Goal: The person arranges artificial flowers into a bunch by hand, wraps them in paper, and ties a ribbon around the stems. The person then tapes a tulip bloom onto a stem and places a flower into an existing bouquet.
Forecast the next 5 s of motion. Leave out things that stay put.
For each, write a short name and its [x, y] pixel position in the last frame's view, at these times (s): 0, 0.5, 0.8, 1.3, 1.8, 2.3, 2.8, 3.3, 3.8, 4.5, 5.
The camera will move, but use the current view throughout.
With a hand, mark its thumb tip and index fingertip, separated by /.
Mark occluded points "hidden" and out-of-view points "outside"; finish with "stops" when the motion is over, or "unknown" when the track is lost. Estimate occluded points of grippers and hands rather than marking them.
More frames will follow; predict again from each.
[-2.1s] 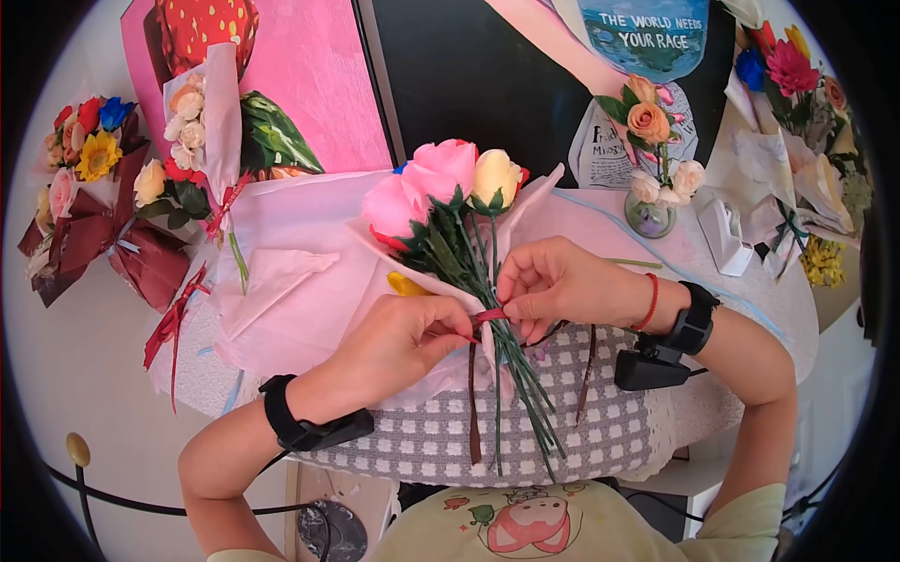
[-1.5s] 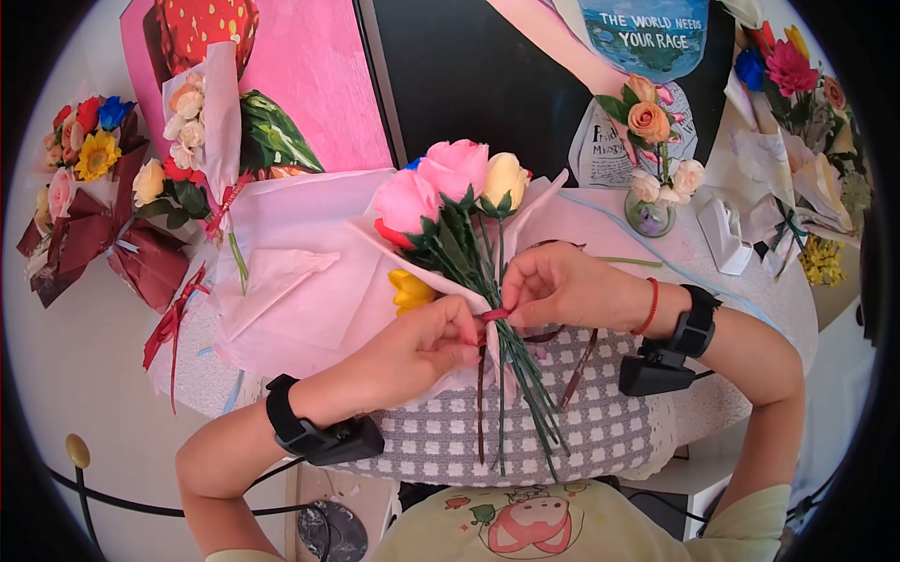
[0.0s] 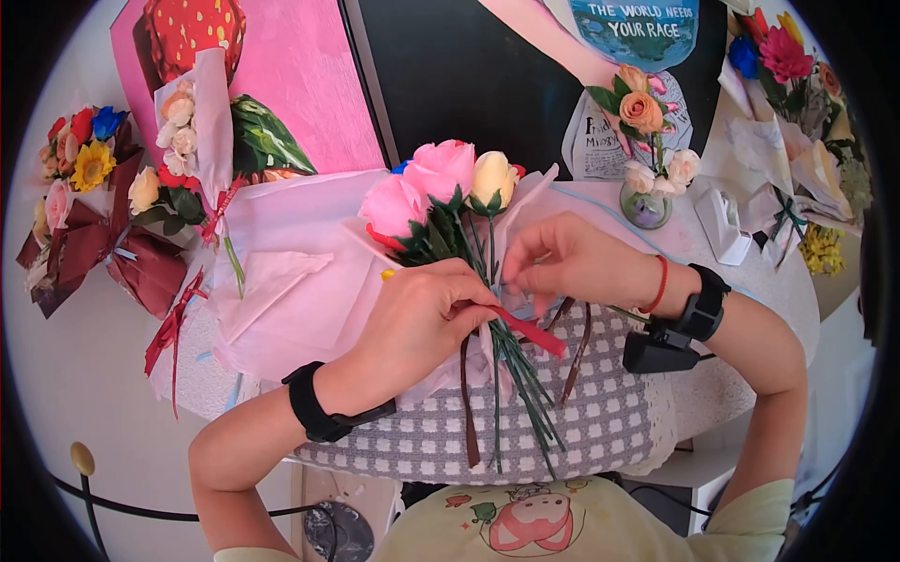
red satin ribbon: [509, 318] [490, 309] [492, 308] [490, 310] [482, 299] [482, 294] [484, 282] [479, 269] [485, 299] [490, 304] [488, 291]
left hand: [486, 315]/[489, 304] [480, 305]/[479, 304] [481, 308]/[479, 309] [479, 306]/[477, 310] [479, 297]/[478, 307] [474, 302]/[482, 303] [475, 298]/[481, 304] [465, 306]/[480, 300] [472, 290]/[482, 297] [433, 329]/[455, 326] [478, 297]/[480, 302]
right hand: [514, 289]/[514, 287] [527, 309]/[518, 309] [526, 292]/[516, 291] [534, 314]/[528, 315] [511, 323]/[504, 316] [509, 343]/[513, 304] [502, 359]/[493, 350] [476, 366]/[472, 358] [511, 272]/[515, 286] [511, 283]/[517, 274] [511, 283]/[515, 276]

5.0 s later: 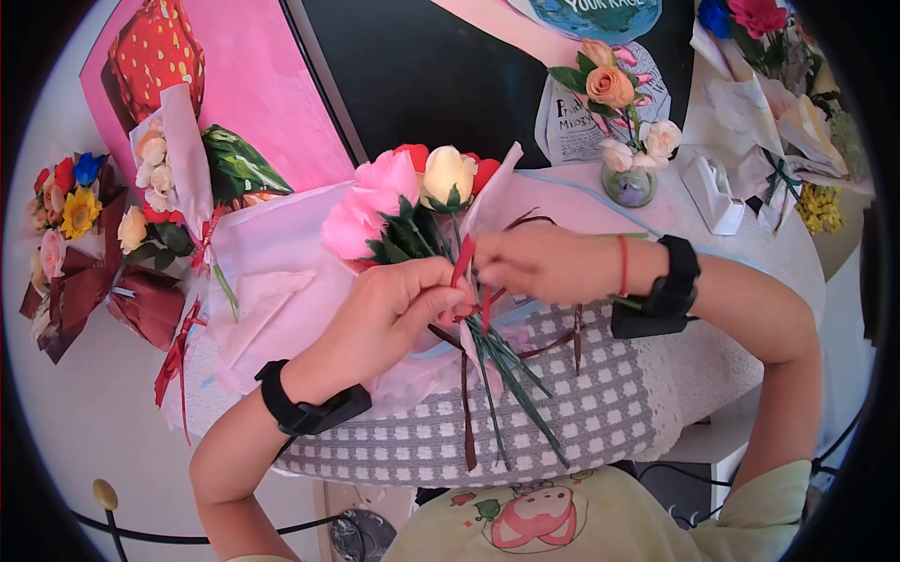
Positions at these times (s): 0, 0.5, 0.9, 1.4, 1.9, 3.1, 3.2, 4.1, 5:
rose bouquet in pale pink paper: [420, 236] [408, 222] [417, 223] [421, 218] [429, 216] [427, 229] [432, 231] [432, 236] [427, 242]
red satin ribbon: [465, 292] [474, 299] [465, 275] [475, 299] [467, 296] [471, 294] [471, 303] [471, 311] [462, 313]
left hand: [453, 300]/[457, 305] [468, 282]/[474, 287] [461, 268]/[472, 298] [446, 287]/[465, 263] [437, 284]/[454, 272] [428, 301]/[428, 308] [439, 301]/[440, 310] [426, 334]/[446, 325] [426, 333]/[435, 309]
right hand: [489, 282]/[494, 273] [434, 248]/[433, 250] [467, 244]/[482, 241] [481, 274]/[462, 275] [497, 253]/[497, 252] [546, 269]/[543, 264] [544, 274]/[539, 269] [616, 237]/[615, 236] [513, 305]/[509, 301]

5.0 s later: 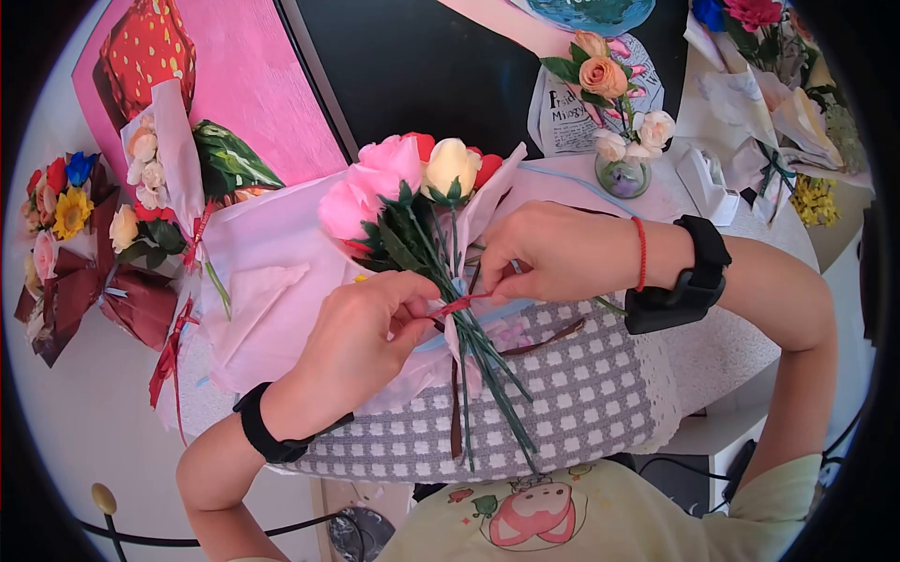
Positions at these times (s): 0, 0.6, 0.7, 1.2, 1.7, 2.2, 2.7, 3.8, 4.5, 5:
left hand: [419, 325]/[428, 301] [434, 326]/[435, 323] [438, 324]/[440, 323] [449, 295]/[457, 297] [459, 303]/[469, 297] [456, 300]/[462, 295] [455, 291]/[460, 289] [451, 304]/[441, 294] [437, 306]/[450, 296] [442, 302]/[460, 279]
right hand: [508, 296]/[503, 292] [534, 318]/[534, 308] [513, 325]/[513, 317] [491, 323]/[480, 320] [483, 309]/[478, 304] [475, 295]/[482, 281] [473, 310]/[477, 299] [491, 304]/[485, 298] [473, 295]/[472, 293] [455, 284]/[461, 298]

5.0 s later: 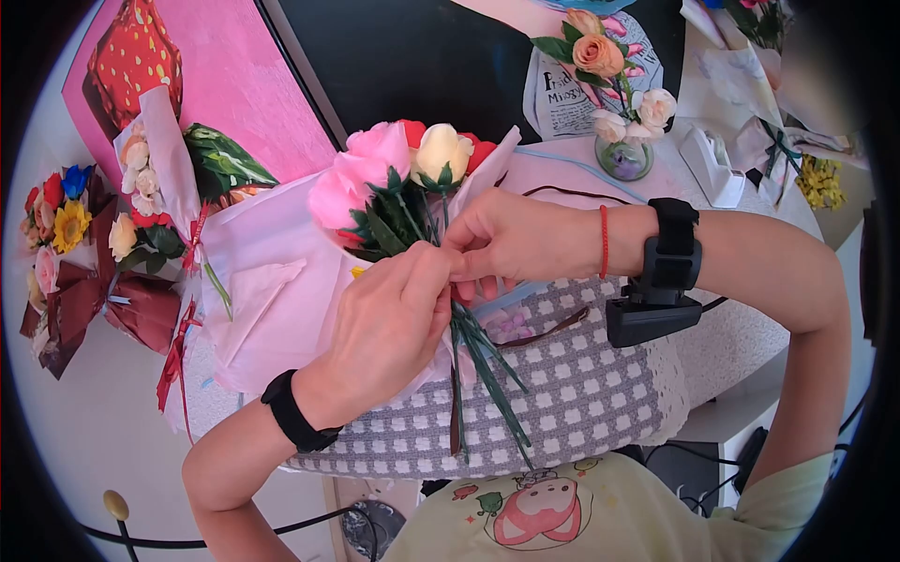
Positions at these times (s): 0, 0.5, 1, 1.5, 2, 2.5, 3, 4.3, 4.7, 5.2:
left hand: [437, 295]/[453, 271] [442, 298]/[449, 265] [431, 304]/[431, 296] [424, 318]/[423, 312] [441, 318]/[429, 303] [446, 301]/[441, 293] [450, 300]/[440, 298] [441, 305]/[441, 292] [438, 307]/[435, 297] [438, 307]/[430, 294]
right hand: [450, 276]/[457, 290] [456, 287]/[460, 292] [455, 286]/[462, 296] [457, 278]/[465, 288] [461, 275]/[465, 270] [488, 276]/[489, 280] [487, 274]/[488, 280] [480, 285]/[486, 284] [491, 277]/[496, 273] [460, 281]/[457, 275]

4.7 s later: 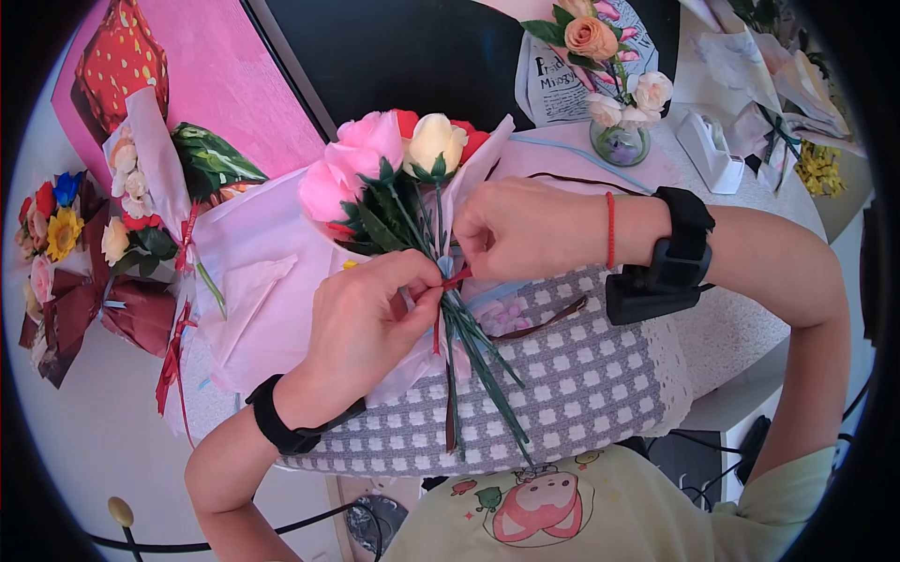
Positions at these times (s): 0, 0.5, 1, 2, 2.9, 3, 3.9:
rose bouquet in pale pink paper: [401, 214] [395, 215] [395, 214] [395, 213] [399, 217] [402, 216] [165, 83]
red satin ribbon: [450, 284] [444, 285] [443, 287] [440, 286] [438, 286] [440, 285] [320, 109]
left hand: [430, 299]/[427, 289] [430, 300]/[421, 286] [419, 302]/[421, 291] [420, 300]/[419, 290] [414, 303]/[415, 306] [403, 299]/[406, 310] [259, 109]/[258, 80]
right hand: [484, 268]/[490, 263] [452, 272]/[449, 266] [455, 263]/[443, 266] [471, 262]/[471, 252] [469, 276]/[488, 266] [473, 301]/[499, 285] [327, 164]/[327, 105]

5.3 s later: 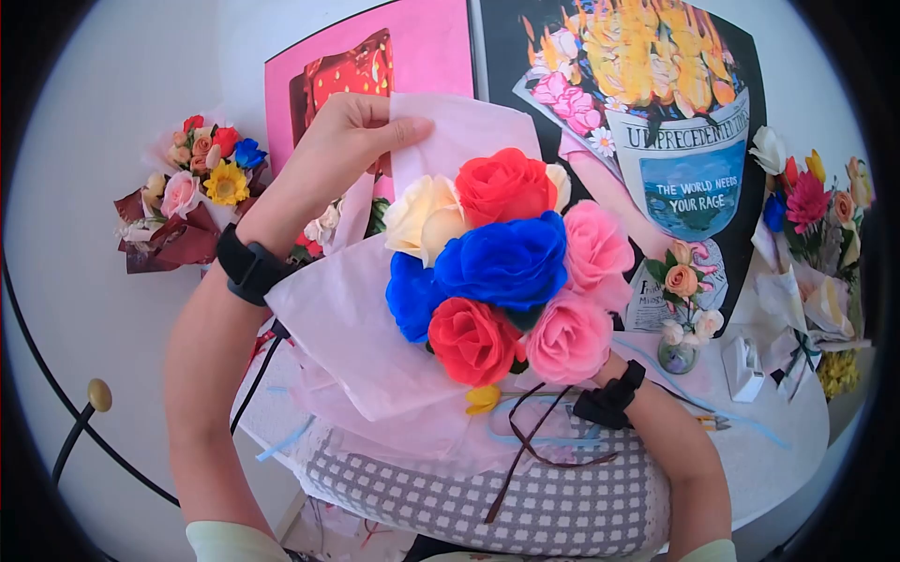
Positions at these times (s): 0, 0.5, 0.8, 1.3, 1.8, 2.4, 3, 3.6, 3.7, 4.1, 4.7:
rose bouquet in pale pink paper: [485, 274] [475, 273] [465, 263] [466, 220] [508, 197] [486, 196] [519, 231] [524, 259] [529, 274] [532, 369] [536, 342]
left hand: [431, 121]/[430, 139] [384, 123]/[392, 155] [369, 224]/[356, 237] [392, 247]/[404, 244] [505, 277]/[512, 276] [507, 292]/[509, 268] [515, 342]/[521, 324] [520, 334]/[525, 310] [518, 337]/[523, 312] [506, 351]/[510, 324] [516, 343]/[517, 317]
right hand: [519, 336]/[516, 310] [522, 328]/[528, 320] [525, 316]/[530, 308] [513, 318]/[515, 281] [522, 319]/[520, 268] [513, 318]/[542, 251] [506, 346]/[511, 307] [518, 364]/[518, 333] [527, 376]/[522, 341] [547, 366]/[541, 333] [543, 350]/[535, 323]

